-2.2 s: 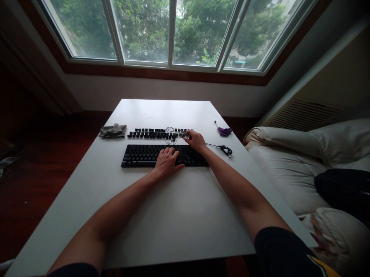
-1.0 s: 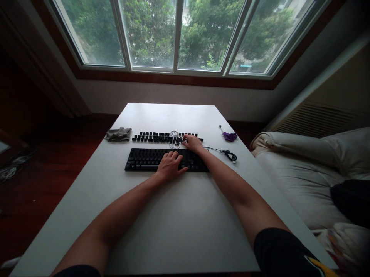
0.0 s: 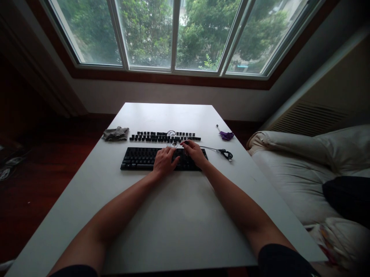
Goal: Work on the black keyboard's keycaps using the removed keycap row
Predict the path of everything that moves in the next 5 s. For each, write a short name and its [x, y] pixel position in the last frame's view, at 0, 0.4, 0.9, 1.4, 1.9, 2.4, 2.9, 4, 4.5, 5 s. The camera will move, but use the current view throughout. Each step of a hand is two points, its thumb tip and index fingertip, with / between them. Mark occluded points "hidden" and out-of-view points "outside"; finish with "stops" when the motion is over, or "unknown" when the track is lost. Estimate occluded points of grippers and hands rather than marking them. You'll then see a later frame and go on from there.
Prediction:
wire keycap puller: [186, 143] [183, 147] [184, 148] [185, 148] [185, 148] [191, 148] [184, 150] [185, 145] stops
right hand: [184, 143]/[181, 144] [184, 149]/[182, 147] [184, 150]/[182, 148] [183, 151]/[181, 150] [182, 151]/[180, 149] [189, 146]/[188, 146] [183, 152]/[183, 151] [181, 150]/[180, 151] stops

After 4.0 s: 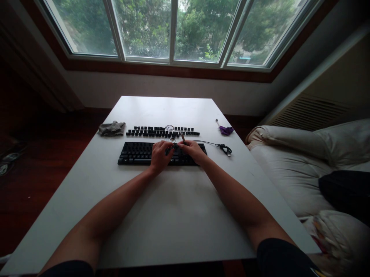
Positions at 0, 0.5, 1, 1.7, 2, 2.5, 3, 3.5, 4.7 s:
wire keycap puller: [183, 140] [182, 140] [182, 140] [182, 141] [182, 140] [182, 146] [183, 144] [186, 134] [192, 130]
left hand: [173, 149]/[173, 146] [174, 149]/[174, 146] [174, 149]/[175, 146] [175, 149]/[174, 146] [175, 149]/[174, 146] [174, 149]/[174, 145] [174, 151]/[175, 145] [176, 156]/[177, 153] [179, 158]/[176, 153]
right hand: [179, 145]/[178, 146] [178, 145]/[178, 147] [178, 146]/[177, 145] [178, 146]/[175, 146] [178, 146]/[176, 145] [177, 150]/[177, 146] [180, 146]/[179, 142] [183, 136]/[183, 133] [191, 129]/[186, 132]

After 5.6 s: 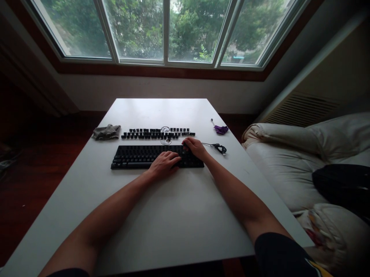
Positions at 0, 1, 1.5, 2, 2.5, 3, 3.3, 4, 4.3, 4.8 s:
left hand: [178, 167]/[183, 160] [176, 161]/[178, 155] [173, 155]/[173, 151] [175, 155]/[175, 154] [174, 155]/[175, 155] [172, 157]/[176, 152] [172, 156]/[176, 152] [173, 157]/[174, 153] [172, 157]/[174, 152] [175, 163]/[178, 160]
right hand: [185, 141]/[183, 145] [187, 142]/[188, 142] [180, 147]/[180, 147] [179, 149]/[179, 148] [178, 151]/[177, 150] [182, 146]/[181, 146] [182, 146]/[181, 147] [183, 145]/[182, 146] [187, 141]/[187, 143] [190, 139]/[189, 143]

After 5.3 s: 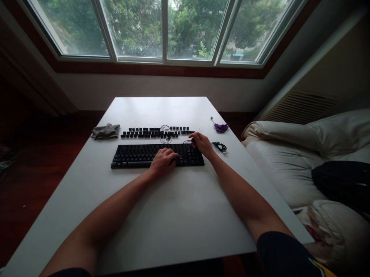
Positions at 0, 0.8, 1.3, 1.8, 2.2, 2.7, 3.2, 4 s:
wire keycap puller: [193, 140] [191, 140] [190, 136] [189, 136] [191, 138] [183, 146] [179, 149] [176, 151]
left hand: [174, 161]/[178, 158] [175, 161]/[179, 158] [175, 161]/[178, 158] [171, 156]/[175, 151] [171, 157]/[174, 151] [172, 156]/[172, 151] [170, 155]/[174, 151] [170, 153]/[171, 149]
right hand: [194, 135]/[190, 138] [190, 139]/[188, 142] [188, 140]/[185, 135] [192, 135]/[187, 133] [192, 135]/[191, 136] [182, 147]/[179, 148] [176, 154]/[176, 153] [176, 156]/[174, 152]

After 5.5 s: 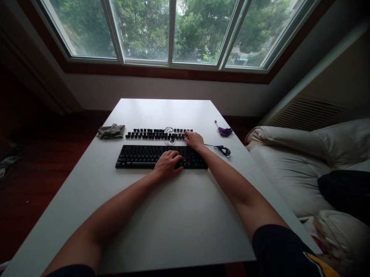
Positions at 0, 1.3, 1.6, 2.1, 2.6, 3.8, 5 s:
wire keycap puller: [187, 137] [199, 142] [196, 142] [197, 143] [194, 144] [192, 149] [190, 152]
right hand: [185, 139]/[185, 136] [201, 134]/[197, 142] [194, 142]/[192, 139] [196, 141]/[196, 142] [194, 142]/[193, 143] [192, 147]/[192, 147] [192, 148]/[190, 148]

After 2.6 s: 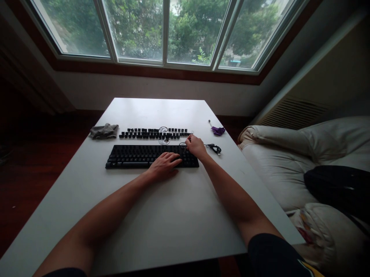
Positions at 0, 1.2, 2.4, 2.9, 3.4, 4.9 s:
wire keycap puller: [187, 143] [185, 148] [183, 151] [181, 150] [191, 145] [192, 144]
left hand: [177, 170]/[183, 161] [176, 169]/[183, 161] [171, 155]/[172, 150] [171, 155]/[173, 149] [168, 158]/[173, 152] [170, 157]/[174, 154]
right hand: [188, 141]/[187, 142] [185, 146]/[185, 145] [184, 146]/[183, 147] [182, 148]/[180, 149] [191, 140]/[189, 143] [192, 141]/[190, 142]

